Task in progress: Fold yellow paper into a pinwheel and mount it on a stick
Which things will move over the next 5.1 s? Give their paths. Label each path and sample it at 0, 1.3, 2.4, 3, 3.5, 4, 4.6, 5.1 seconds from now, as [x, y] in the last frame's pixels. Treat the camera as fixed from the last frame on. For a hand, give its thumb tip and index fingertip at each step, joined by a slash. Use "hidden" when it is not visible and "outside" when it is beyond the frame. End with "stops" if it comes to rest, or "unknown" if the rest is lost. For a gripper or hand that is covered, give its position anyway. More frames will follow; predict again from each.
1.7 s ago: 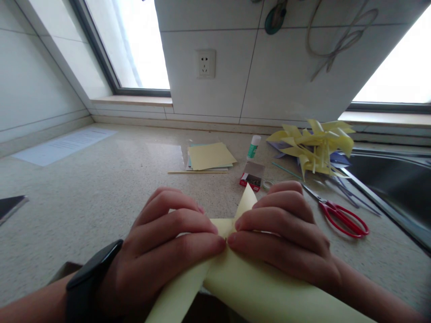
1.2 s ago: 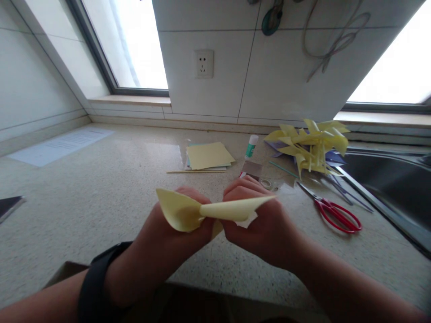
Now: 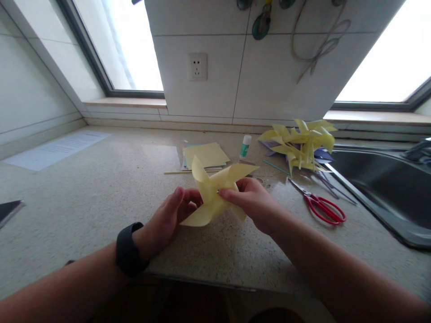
yellow paper pinwheel: [217, 193] [252, 164] [254, 162] [265, 156] [258, 161] [253, 164] [226, 199] [223, 204]
thin wooden stick: [187, 172] [200, 172] [190, 175] [197, 174] [200, 183] [201, 187] [194, 175] [215, 183]
left hand: [179, 186]/[207, 199] [203, 181]/[209, 177] [173, 175]/[172, 169] [191, 186]/[197, 177] [195, 186]/[200, 182] [197, 189]/[198, 191] [201, 178]/[209, 174] [201, 186]/[214, 184]
right hand: [218, 193]/[215, 191] [257, 165]/[253, 159] [258, 163]/[257, 156] [267, 156]/[267, 149] [261, 161]/[259, 152] [256, 167]/[254, 157] [233, 202]/[229, 196] [234, 194]/[247, 185]

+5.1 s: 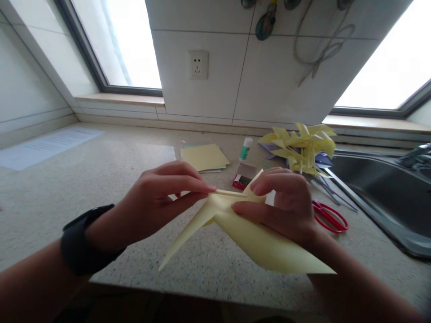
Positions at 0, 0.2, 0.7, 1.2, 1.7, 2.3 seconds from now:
yellow paper pinwheel: [228, 215] [231, 218] [232, 222] [233, 223] [235, 226] [236, 226]
thin wooden stick: [219, 192] [222, 198] [225, 202] [224, 206] [226, 210] [229, 209]
left hand: [203, 195]/[218, 192] [202, 202]/[219, 201] [203, 211]/[223, 204] [198, 214]/[221, 208] [198, 221]/[223, 212] [205, 228]/[231, 212]
right hand: [239, 204]/[255, 195] [245, 208]/[245, 212] [247, 214]/[242, 224] [250, 216]/[245, 223] [252, 221]/[248, 226] [251, 213]/[250, 223]

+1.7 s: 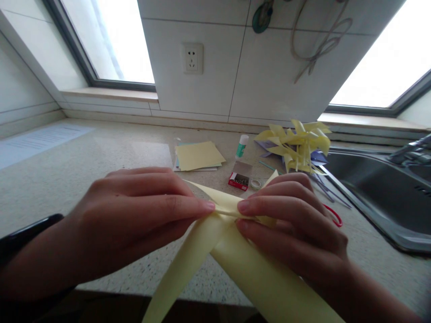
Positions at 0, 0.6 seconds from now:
left hand: [188, 224]/[215, 215] [194, 233]/[223, 215]
right hand: [246, 223]/[242, 229] [245, 215]/[243, 226]

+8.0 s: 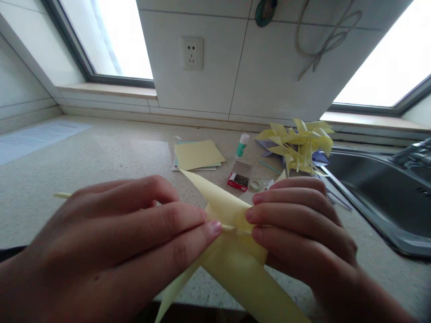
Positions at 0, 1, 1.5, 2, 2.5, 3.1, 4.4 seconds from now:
yellow paper pinwheel: [232, 238] [222, 201] [223, 203] [225, 204] [224, 200] [222, 189] [225, 196]
thin wooden stick: hidden [162, 205] [162, 206] [162, 206] [162, 205] [153, 205] [171, 196]
right hand: [261, 236]/[255, 247] [232, 205]/[237, 210] [232, 206]/[239, 213] [233, 206]/[242, 216] [237, 205]/[244, 210] [237, 203]/[240, 207] [236, 222]/[240, 189]

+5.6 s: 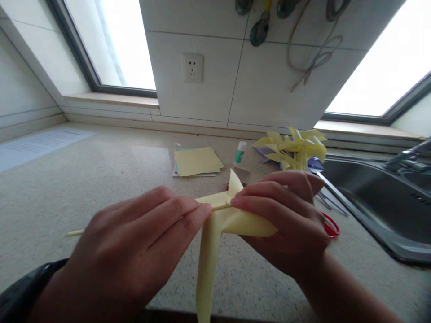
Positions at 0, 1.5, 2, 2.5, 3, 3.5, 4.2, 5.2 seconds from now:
yellow paper pinwheel: [224, 215] [230, 216] [238, 205] [235, 186] [240, 182] [212, 155] [213, 156] [204, 153]
thin wooden stick: [158, 218] [169, 215] [201, 198] [192, 194] [203, 209] [199, 203] [200, 204] [200, 193]
left hand: [194, 239]/[207, 217] [196, 235]/[212, 215] [190, 208]/[198, 195] [189, 197]/[196, 197] [200, 219]/[204, 222] [204, 210]/[210, 209] stops
right hand: [229, 212]/[236, 207] [229, 219]/[240, 206] [239, 200]/[250, 192] [246, 186]/[259, 162] [257, 164]/[260, 155] [244, 175]/[245, 169] [246, 176]/[247, 182] [239, 183]/[238, 192]

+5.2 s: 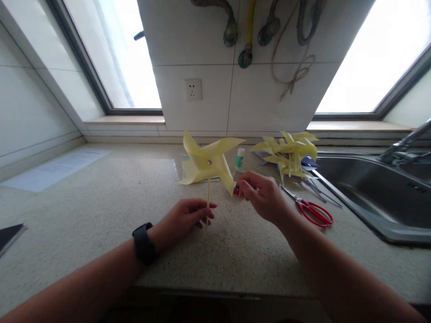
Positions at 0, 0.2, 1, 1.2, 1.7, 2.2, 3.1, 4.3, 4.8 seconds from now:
yellow paper pinwheel: [209, 161] [200, 158] [197, 159] [199, 160] [223, 152] [226, 153] [226, 152] [227, 152] [275, 130]
thin wooden stick: [208, 195] [203, 191] [203, 192] [204, 193] [221, 187] [223, 186] [225, 185] [226, 183] [268, 164]
left hand: [213, 209]/[217, 207] [209, 205]/[214, 203] [207, 207]/[213, 205] [208, 209]/[214, 206] [209, 211]/[214, 201] [208, 212]/[216, 208] [208, 216]/[216, 215] stops
right hand: [239, 183]/[240, 191] [242, 181]/[244, 195] [206, 222]/[205, 223] [206, 222]/[205, 223] [216, 209]/[218, 211] [218, 208]/[220, 209] [219, 207]/[221, 206] [222, 204]/[224, 203] [262, 183]/[261, 182]

